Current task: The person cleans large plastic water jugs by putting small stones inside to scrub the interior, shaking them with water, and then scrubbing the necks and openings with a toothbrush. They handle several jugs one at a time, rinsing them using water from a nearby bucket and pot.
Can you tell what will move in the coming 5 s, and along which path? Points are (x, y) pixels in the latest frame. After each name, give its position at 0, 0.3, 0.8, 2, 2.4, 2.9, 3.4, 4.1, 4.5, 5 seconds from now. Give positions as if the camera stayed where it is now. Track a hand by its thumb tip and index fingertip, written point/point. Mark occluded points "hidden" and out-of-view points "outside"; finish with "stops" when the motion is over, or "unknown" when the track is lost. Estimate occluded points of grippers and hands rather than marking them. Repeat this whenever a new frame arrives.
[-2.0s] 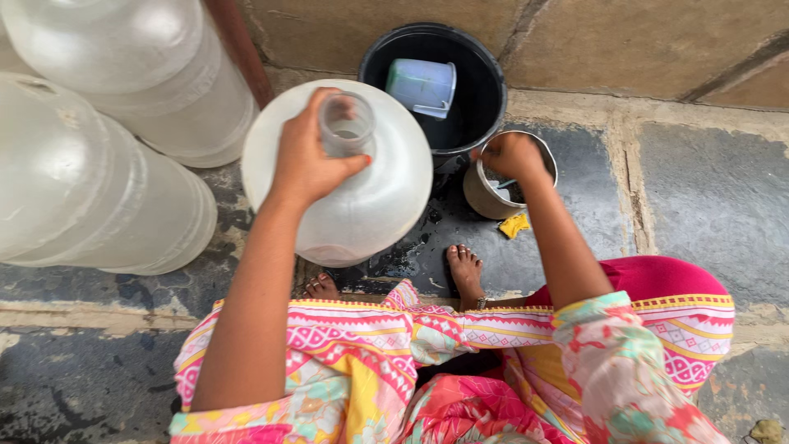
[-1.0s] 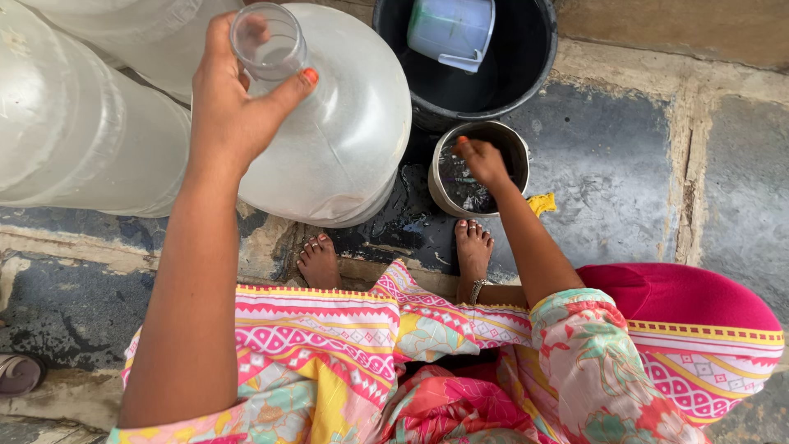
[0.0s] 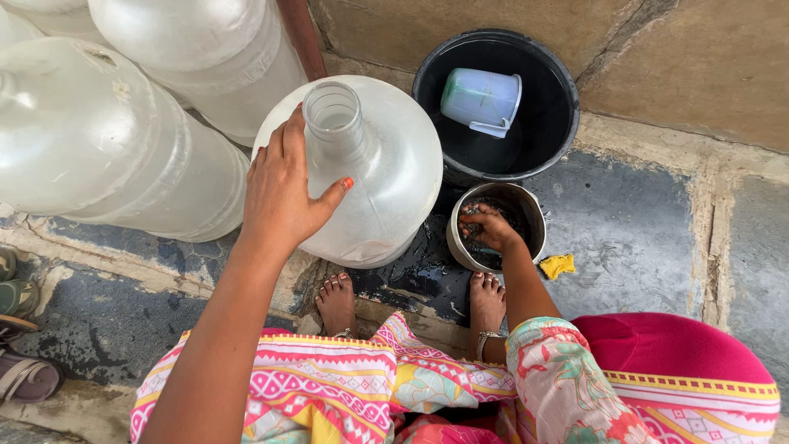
large clear plastic water jug: (349, 170) (345, 185) (350, 194) (346, 193) (340, 199) (331, 205) (325, 202) (331, 196) stops
handful of small dark stones: (475, 227) (502, 221) (516, 227) (510, 231) (512, 177) (363, 64) (332, 70) (306, 91) hidden hidden
left hand: (346, 186)/(296, 110) (363, 168)/(307, 96) (365, 166)/(315, 94) (364, 165)/(314, 95) (364, 149)/(325, 95) (361, 152)/(326, 98) (362, 151)/(329, 93) (365, 149)/(310, 75) (365, 151)/(317, 82) (363, 159)/(313, 93)
right hand: (465, 215)/(464, 211) (516, 199)/(509, 205) (532, 211)/(527, 204) (522, 216)/(515, 209) (533, 148)/(527, 148) (380, 8)/(353, 21) (340, 13)/(325, 45) (313, 45)/(283, 57) (331, 43)/(292, 55) (474, 206)/(470, 225)

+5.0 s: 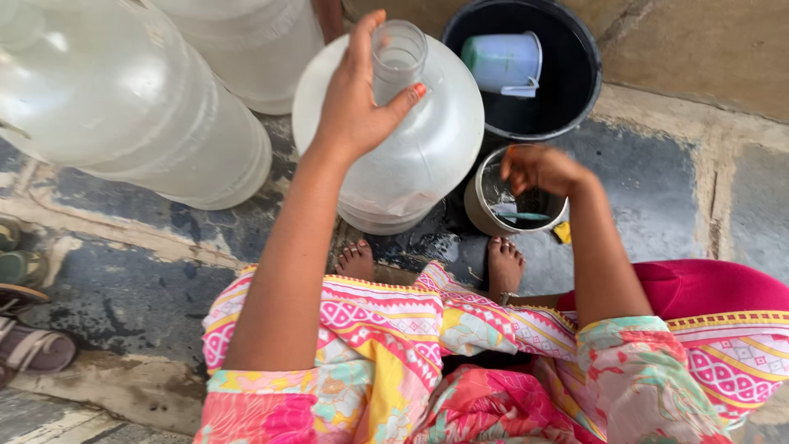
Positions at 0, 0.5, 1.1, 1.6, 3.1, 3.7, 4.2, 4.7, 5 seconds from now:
large clear plastic water jug: (388, 130) (394, 108) (391, 109) (393, 125) (394, 134) (377, 139) stops
handful of small dark stones: hidden hidden (494, 184) (540, 173) (521, 104) outside outside (393, 15) hidden
left hand: (422, 89)/(377, 9) (422, 66)/(389, 19) (421, 69)/(390, 15) (429, 62)/(395, 2) (423, 75)/(398, 30) (417, 75)/(392, 32) (417, 77)/(390, 30) (416, 75)/(384, 20) (421, 77)/(387, 24)
right hand: (512, 151)/(506, 172) (492, 195)/(527, 176) (485, 182)/(486, 174) (549, 153)/(542, 150) (543, 83)/(533, 72) outside outside outside outside

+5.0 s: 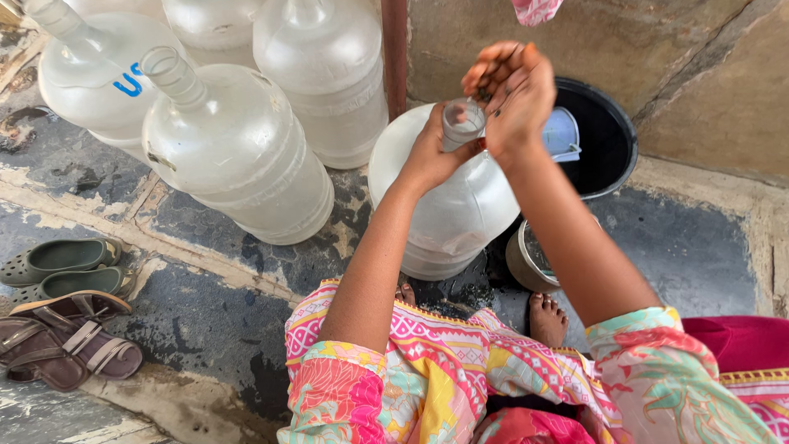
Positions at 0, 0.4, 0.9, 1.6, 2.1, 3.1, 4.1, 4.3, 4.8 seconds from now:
small steel pot: (549, 253) (549, 253) (555, 251) (556, 252) (556, 252) (612, 259) (594, 275) stops
yellow scrap of wrapper: (616, 294) (616, 294) (616, 294) (596, 260) (579, 233) (490, 257) stops
purple and teal toothbrush: (562, 277) (562, 277) (562, 277) (562, 277) (562, 277) (562, 277) (645, 185) (614, 121) (427, 94)
left hand: (486, 146)/(461, 107) (487, 153)/(464, 110) (483, 152)/(467, 110) (476, 152)/(459, 108) (483, 149)/(458, 103) (479, 130)/(458, 93) (270, 237)/(270, 257) (284, 321)/(290, 335) (293, 354)/(305, 358)
right hand: (527, 50)/(487, 61) (682, 115)/(644, 127) (583, 225)/(588, 236) (605, 271)/(607, 279) (597, 223)/(592, 215) (570, 285)/(591, 283) (668, 203)/(677, 195) (628, 141)/(636, 122) (504, 88)/(484, 80)

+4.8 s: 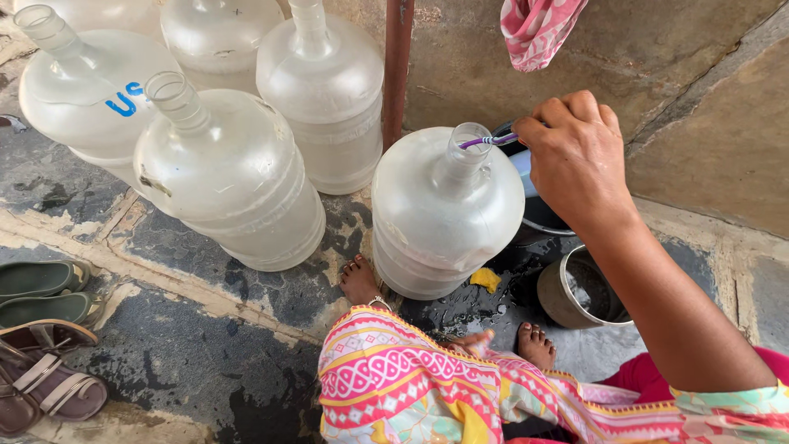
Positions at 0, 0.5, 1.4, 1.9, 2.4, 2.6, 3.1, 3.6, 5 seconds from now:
large clear plastic water jug: (445, 211) (445, 211) (449, 250) (448, 237) (452, 242) stops
purple and teal toothbrush: (492, 141) (506, 166) (539, 291) (511, 230) (512, 233) (540, 229) (533, 231) (521, 222) (522, 223)
left hand: (293, 375)/(303, 380) (307, 388)/(317, 379) (506, 265)/(473, 192) (498, 242)/(489, 200) (499, 250)/(493, 204) stops
right hand: (538, 140)/(521, 131) (534, 176)/(516, 157) (545, 256)/(524, 250) (498, 203)/(500, 200) (488, 212)/(499, 212) (522, 193)/(522, 198) (514, 192)/(517, 201) (502, 186)/(513, 206) (507, 204)/(507, 194)

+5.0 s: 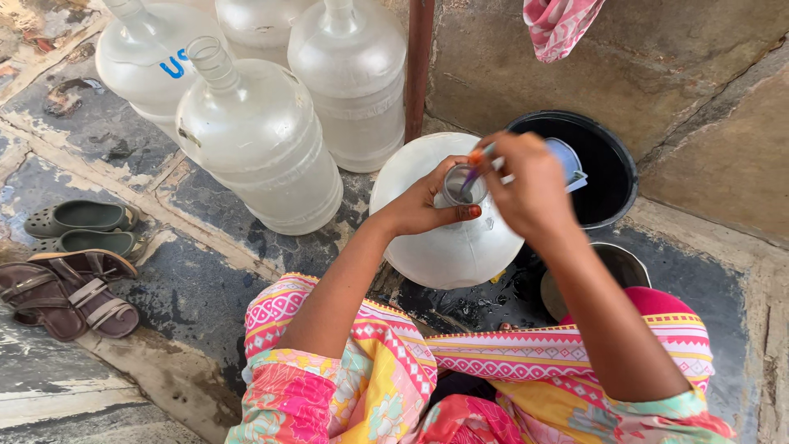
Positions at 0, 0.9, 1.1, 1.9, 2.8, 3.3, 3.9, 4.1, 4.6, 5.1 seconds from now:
large clear plastic water jug: (448, 212) (449, 212) (448, 212) (452, 209) (448, 205) (431, 202) (438, 210) stops
purple and teal toothbrush: (475, 170) (519, 152) (466, 181) (519, 168) (472, 173) (473, 171) (484, 186) (480, 197) (477, 182) (474, 186)
left hand: (476, 216)/(476, 164) (480, 218)/(479, 167) (480, 217)/(478, 163) (480, 218)/(480, 166) (484, 206)/(473, 157) (463, 218)/(471, 169) (472, 235)/(481, 185) (474, 236)/(487, 177) (471, 231)/(482, 186) (468, 231)/(478, 178)
right hand: (483, 162)/(485, 153) (551, 115)/(545, 126) (465, 171)/(472, 173) (549, 142)/(538, 156) (472, 158)/(476, 165) (483, 157)/(494, 171) (485, 166)/(487, 177) (483, 180)/(485, 180) (488, 159)/(492, 179) (479, 167)/(479, 171)

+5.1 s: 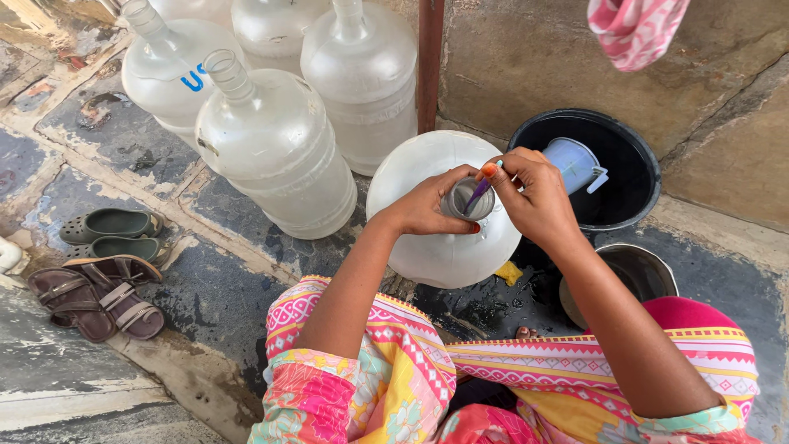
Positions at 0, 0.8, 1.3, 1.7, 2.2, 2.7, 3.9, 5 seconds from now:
purple and teal toothbrush: (481, 187) (510, 185) (495, 197) (477, 203) (478, 205) (478, 206) (468, 212) (477, 205)
left hand: (477, 233)/(487, 180) (458, 235)/(483, 189) (454, 234)/(483, 190) (453, 233)/(484, 182) (457, 236)/(487, 190) (454, 240)/(488, 193) (451, 238)/(492, 190) (457, 242)/(485, 192)
right hand: (486, 169)/(487, 173) (536, 163)/(531, 169) (517, 178)/(513, 176) (479, 182)/(476, 180) (480, 188)/(486, 188) (489, 196)/(491, 192) (467, 200)/(468, 193) (477, 181)/(479, 187)

